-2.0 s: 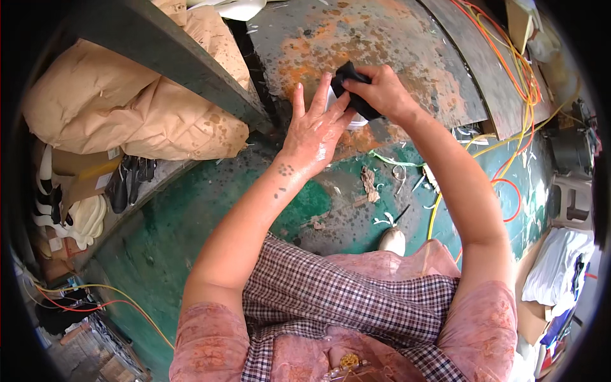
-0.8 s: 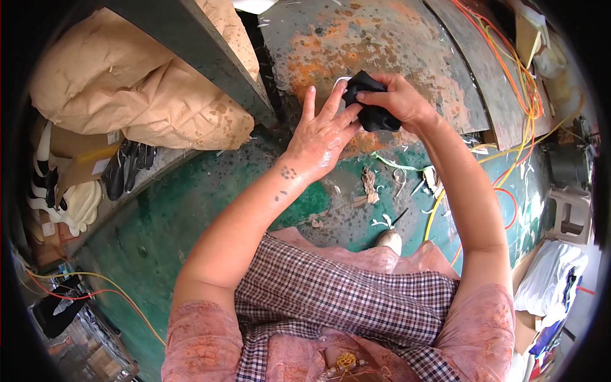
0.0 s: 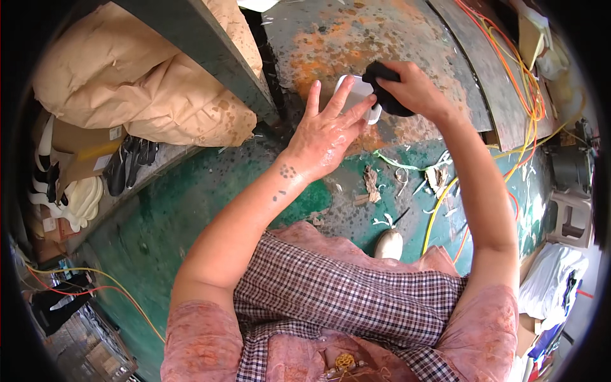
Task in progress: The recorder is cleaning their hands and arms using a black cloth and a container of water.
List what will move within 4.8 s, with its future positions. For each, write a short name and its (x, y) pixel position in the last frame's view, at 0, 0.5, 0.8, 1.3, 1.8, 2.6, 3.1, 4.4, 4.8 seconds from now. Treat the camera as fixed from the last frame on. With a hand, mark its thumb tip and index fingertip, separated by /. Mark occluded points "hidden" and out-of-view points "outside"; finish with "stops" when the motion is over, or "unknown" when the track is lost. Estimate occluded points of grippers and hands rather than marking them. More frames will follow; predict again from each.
black cloth: (384, 92) (355, 115) (323, 118) (369, 102) (364, 100) (356, 83) (352, 77) (369, 87) (342, 90)
left hand: (347, 136)/(366, 123) (344, 146)/(360, 128) (336, 134)/(354, 98) (319, 133)/(328, 99) (339, 131)/(353, 106) (336, 141)/(348, 113) (341, 141)/(352, 116) (355, 144)/(365, 127) (352, 150)/(363, 133)
right hand: (379, 87)/(375, 79) (368, 117)/(369, 112) (324, 130)/(325, 113) (355, 93)/(355, 85) (346, 77)/(348, 72) (345, 67)/(337, 65) (342, 58)/(335, 54) (358, 72)/(355, 61) (341, 92)/(336, 81)

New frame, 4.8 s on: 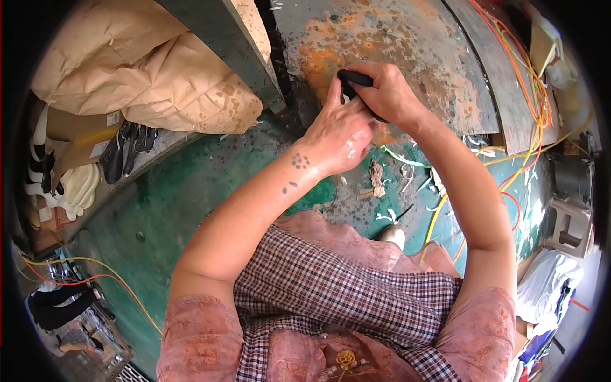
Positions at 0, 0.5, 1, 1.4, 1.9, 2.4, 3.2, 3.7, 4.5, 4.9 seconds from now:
black cloth: (355, 82) (355, 80) (385, 83) (393, 89) (377, 83) (352, 90) (371, 90) (375, 88) (385, 101) (364, 67)
left hand: (362, 145)/(373, 128) (362, 142)/(374, 132) (350, 138)/(358, 124) (362, 143)/(369, 130) (363, 144)/(369, 134) (356, 143)/(370, 125) (357, 145)/(358, 136) (359, 148)/(372, 130) (364, 154)/(384, 128) (255, 18)/(333, 14)
right hand: (354, 84)/(349, 73) (349, 83)/(350, 75) (373, 70)/(363, 65) (379, 70)/(372, 65) (364, 65)/(361, 60) (343, 76)/(341, 65) (359, 70)/(355, 67) (361, 66)/(358, 56) (366, 82)/(362, 76) (355, 37)/(346, 54)

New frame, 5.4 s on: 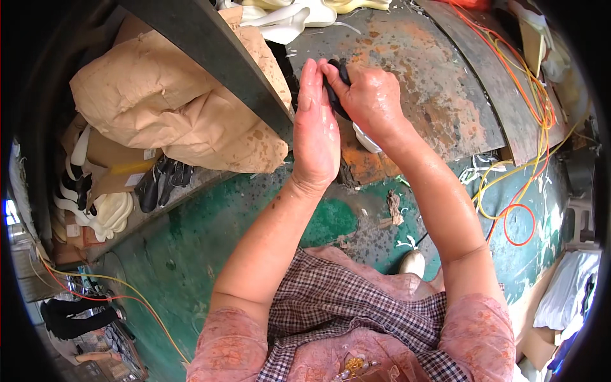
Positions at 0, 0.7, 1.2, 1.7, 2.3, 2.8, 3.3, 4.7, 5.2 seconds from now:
black cloth: (335, 90) (348, 97) (381, 112) (371, 122) (357, 112) (361, 121) (343, 88) (327, 94) (377, 105)
left hand: (291, 96)/(320, 59) (363, 134)/(329, 79) (297, 107)/(317, 66) (251, 97)/(307, 66) (265, 94)/(339, 84) (300, 88)/(355, 86) (304, 85)/(350, 88) (275, 85)/(338, 76) (281, 81)/(348, 62)
right hand: (323, 70)/(350, 85) (343, 97)/(361, 112) (371, 90)/(380, 99) (363, 109)/(381, 111) (367, 117)/(367, 112) (367, 119)/(366, 118) (341, 83)/(347, 82) (314, 94)/(330, 104) (391, 61)/(379, 80)

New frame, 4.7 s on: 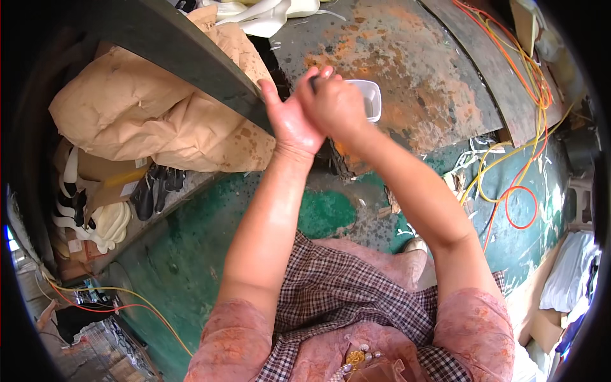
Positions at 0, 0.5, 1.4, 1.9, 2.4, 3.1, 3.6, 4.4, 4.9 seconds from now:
black cloth: (314, 84) (367, 91) (412, 82) (317, 124) (277, 82) (378, 114) (319, 66) (348, 105) (278, 103)
left hand: (257, 80)/(324, 64) (264, 75)/(333, 49) (260, 74)/(347, 47) (242, 89)/(323, 48) (264, 74)/(347, 37) (234, 114)/(371, 60) (308, 63)/(349, 54) (251, 79)/(305, 66) (268, 80)/(306, 64)
right hand: (300, 85)/(318, 94) (379, 45)/(367, 66) (412, 44)/(414, 64) (303, 128)/(321, 136) (255, 95)/(283, 98) (365, 75)/(354, 97) (309, 73)/(332, 71) (348, 107)/(353, 104) (276, 128)/(288, 110)

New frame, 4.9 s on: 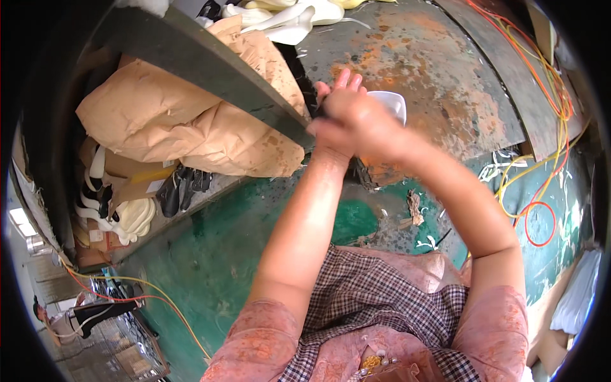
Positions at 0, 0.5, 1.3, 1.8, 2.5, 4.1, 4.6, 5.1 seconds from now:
black cloth: (323, 109) (382, 126) (421, 74) (302, 145) (470, 100) (476, 126) (365, 140) (386, 114)
left hand: (314, 86)/(349, 72) (326, 76)/(373, 70) (278, 86)/(372, 60) (298, 81)/(343, 73) (421, 160)/(379, 52) (403, 159)/(380, 75) (380, 125)/(394, 95) (383, 134)/(374, 84)
right hand: (320, 132)/(331, 116) (312, 144)/(330, 139) (425, 32)/(416, 44) (298, 162)/(323, 155) (473, 56)/(463, 70) (460, 86)/(469, 99) (359, 139)/(379, 139) (395, 118)/(392, 114)

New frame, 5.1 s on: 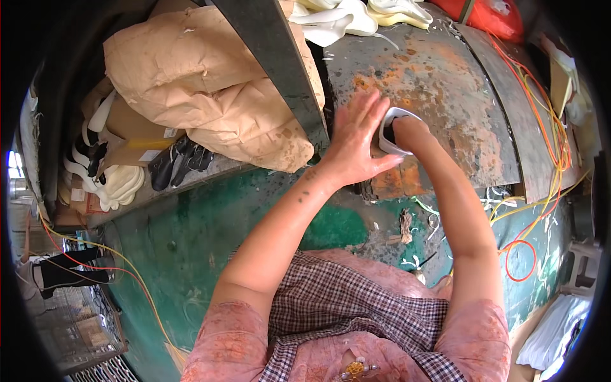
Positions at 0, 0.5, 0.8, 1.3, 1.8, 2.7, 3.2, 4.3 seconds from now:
black cloth: (390, 132) (408, 101) (392, 129) (401, 125) (366, 108) (386, 105) (352, 104) (451, 141)
left hand: (390, 148)/(391, 101) (324, 91)/(386, 95) (343, 88)/(387, 105) (332, 79)/(375, 90) (335, 80)/(377, 86) (376, 85)/(382, 75) (341, 83)/(356, 79) (397, 103)/(387, 97)
right hand: (398, 136)/(395, 132) (412, 97)/(404, 94) (387, 128)/(393, 116) (386, 119)/(402, 116) (360, 114)/(373, 122) (397, 72)/(406, 81) (364, 95)/(359, 84) (354, 142)/(368, 119)

